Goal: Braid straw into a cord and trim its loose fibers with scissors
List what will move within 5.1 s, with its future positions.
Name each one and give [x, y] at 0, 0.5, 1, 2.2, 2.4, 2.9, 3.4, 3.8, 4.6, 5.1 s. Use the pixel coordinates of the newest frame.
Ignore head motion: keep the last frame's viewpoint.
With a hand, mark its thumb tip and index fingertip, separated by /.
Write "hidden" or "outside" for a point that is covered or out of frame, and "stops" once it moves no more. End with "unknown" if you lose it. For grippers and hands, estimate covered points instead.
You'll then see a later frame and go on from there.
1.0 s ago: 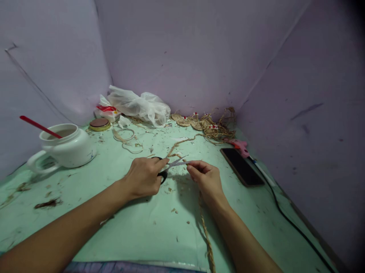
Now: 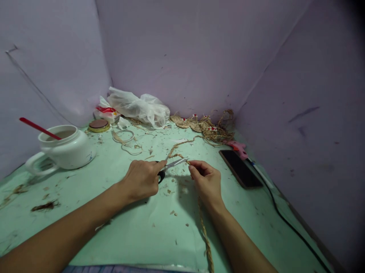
black-handled scissors: [167, 167] [163, 158] [164, 159] [160, 152] [165, 149] [169, 148] [166, 150] [170, 168] [168, 169] [162, 153]
braided straw cord: [190, 165] [187, 168] [183, 171] [180, 172] [176, 173] [179, 170] [185, 163] [185, 167] stops
left hand: [155, 176]/[167, 164] [154, 168]/[161, 160] [160, 170]/[165, 162] [168, 156]/[163, 152] [172, 157]/[167, 149] [180, 154]/[172, 147] [170, 162]/[168, 156] [162, 180]/[170, 165] [155, 176]/[169, 171] [163, 165]/[164, 156]
right hand: [191, 166]/[188, 163] [187, 174]/[183, 167] [181, 170]/[178, 167] [177, 172]/[177, 170] [175, 174]/[173, 174] [176, 171]/[175, 169] [184, 166]/[183, 164] [184, 168]/[183, 169] [184, 167]/[184, 168] [185, 166]/[184, 164]

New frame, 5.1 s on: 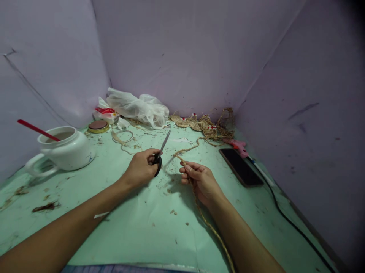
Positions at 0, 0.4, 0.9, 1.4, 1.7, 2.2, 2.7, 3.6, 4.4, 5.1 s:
black-handled scissors: [161, 152] [161, 154] [162, 157] [168, 151] [171, 165] [171, 167] [172, 169] [159, 156] [162, 148] [157, 146]
braided straw cord: [186, 166] [185, 166] [171, 177] [179, 167] [184, 165] [182, 168] [183, 167] [179, 174] [169, 181] [172, 176]
left hand: [162, 165]/[163, 155] [164, 167]/[164, 158] [168, 162]/[167, 157] [176, 164]/[172, 156] [162, 177]/[170, 161] [163, 178]/[171, 163] [161, 178]/[171, 173] [168, 162]/[165, 157] [170, 156]/[165, 145] [166, 152]/[160, 142]
right hand: [184, 166]/[183, 163] [182, 168]/[182, 165] [172, 179]/[171, 175] [178, 169]/[178, 169] [185, 165]/[183, 164] [181, 169]/[179, 166] [183, 167]/[182, 163] [178, 174]/[180, 163] [169, 178]/[164, 177] [169, 179]/[168, 177]

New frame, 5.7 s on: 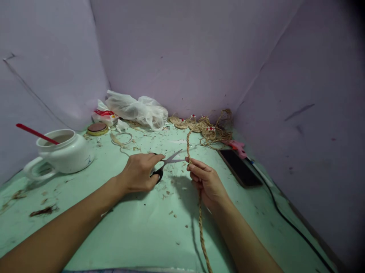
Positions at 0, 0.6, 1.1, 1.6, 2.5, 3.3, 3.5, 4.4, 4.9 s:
black-handled scissors: [165, 162] [165, 160] [165, 160] [164, 160] [159, 155] [173, 174] [173, 173] [182, 147] [161, 147]
braided straw cord: [190, 162] [187, 163] [187, 163] [186, 164] [176, 174] [178, 177] [178, 176] [183, 171] [179, 167]
left hand: [155, 172]/[164, 158] [153, 167]/[164, 155] [153, 167]/[164, 155] [154, 169]/[164, 156] [166, 164]/[165, 156] [182, 188]/[174, 173] [182, 187]/[175, 174] [188, 156]/[183, 144] [168, 156]/[163, 150]
right hand: [189, 165]/[186, 159] [186, 167]/[183, 160] [186, 167]/[183, 160] [185, 167]/[184, 162] [174, 177]/[176, 173] [178, 170]/[181, 170] [179, 170]/[184, 171] [176, 174]/[181, 175] [177, 170]/[175, 170]

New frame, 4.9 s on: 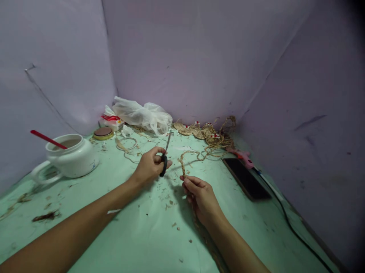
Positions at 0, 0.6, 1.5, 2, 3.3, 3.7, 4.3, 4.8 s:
black-handled scissors: [165, 155] [173, 177] [172, 179] [169, 168] [173, 180] [170, 182] [166, 167] [169, 169]
braided straw cord: [184, 177] [188, 177] [184, 180] [188, 177] [185, 183] [184, 185] [186, 181] [194, 172]
left hand: [173, 165]/[168, 157] [161, 187]/[172, 170] [158, 188]/[174, 176] [161, 179]/[169, 166] [160, 192]/[174, 175] [155, 190]/[169, 181] [159, 176]/[166, 167] [160, 181]/[169, 166]
right hand: [182, 179]/[180, 179] [185, 180]/[184, 175] [184, 182]/[183, 182] [188, 179]/[186, 174] [183, 187]/[181, 180] [184, 188]/[182, 182] [185, 187]/[185, 181] [192, 173]/[188, 173]

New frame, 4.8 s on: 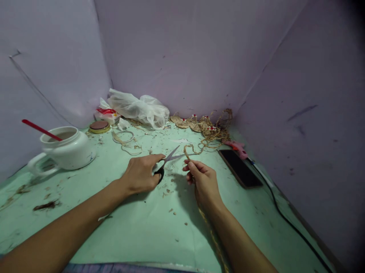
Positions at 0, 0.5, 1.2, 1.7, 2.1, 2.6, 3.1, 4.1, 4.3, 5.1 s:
black-handled scissors: [166, 160] [168, 165] [161, 156] [165, 159] [168, 162] [170, 164] [170, 166] [164, 157] [163, 158] [170, 169]
braided straw cord: [190, 162] [181, 168] [183, 168] [189, 161] [191, 162] [192, 167] [188, 167] [187, 168] [189, 165] [184, 172]
right hand: [188, 162]/[184, 163] [180, 169]/[175, 170] [181, 169]/[178, 165] [185, 166]/[182, 161] [188, 163]/[184, 155] [193, 168]/[187, 154] [187, 167]/[181, 153] [184, 174]/[181, 167] [191, 175]/[184, 168] [180, 173]/[178, 167]

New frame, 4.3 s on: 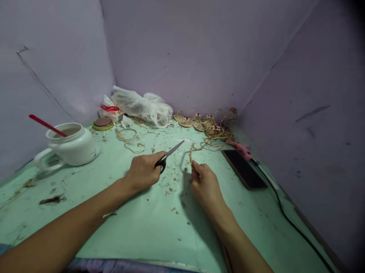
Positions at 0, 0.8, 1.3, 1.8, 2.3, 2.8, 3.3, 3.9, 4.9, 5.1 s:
black-handled scissors: [166, 156] [173, 168] [173, 169] [171, 163] [172, 165] [172, 168] [172, 170] [170, 171] [172, 166] [172, 166]
braided straw cord: [192, 165] [188, 171] [187, 171] [188, 167] [187, 168] [186, 171] [186, 172] [186, 175] [187, 171] [185, 172]
left hand: [157, 165]/[167, 156] [160, 177]/[174, 160] [158, 177]/[173, 164] [159, 172]/[170, 165] [159, 175]/[173, 158] [159, 176]/[173, 163] [155, 175]/[174, 166] [153, 174]/[171, 169] [158, 176]/[173, 161] [156, 174]/[172, 162]
right hand: [194, 175]/[187, 167] [184, 172]/[181, 166] [183, 171]/[180, 169] [185, 168]/[182, 166] [184, 172]/[183, 162] [183, 175]/[181, 166] [186, 179]/[179, 170] [185, 182]/[180, 171] [185, 177]/[181, 164] [184, 178]/[180, 167]

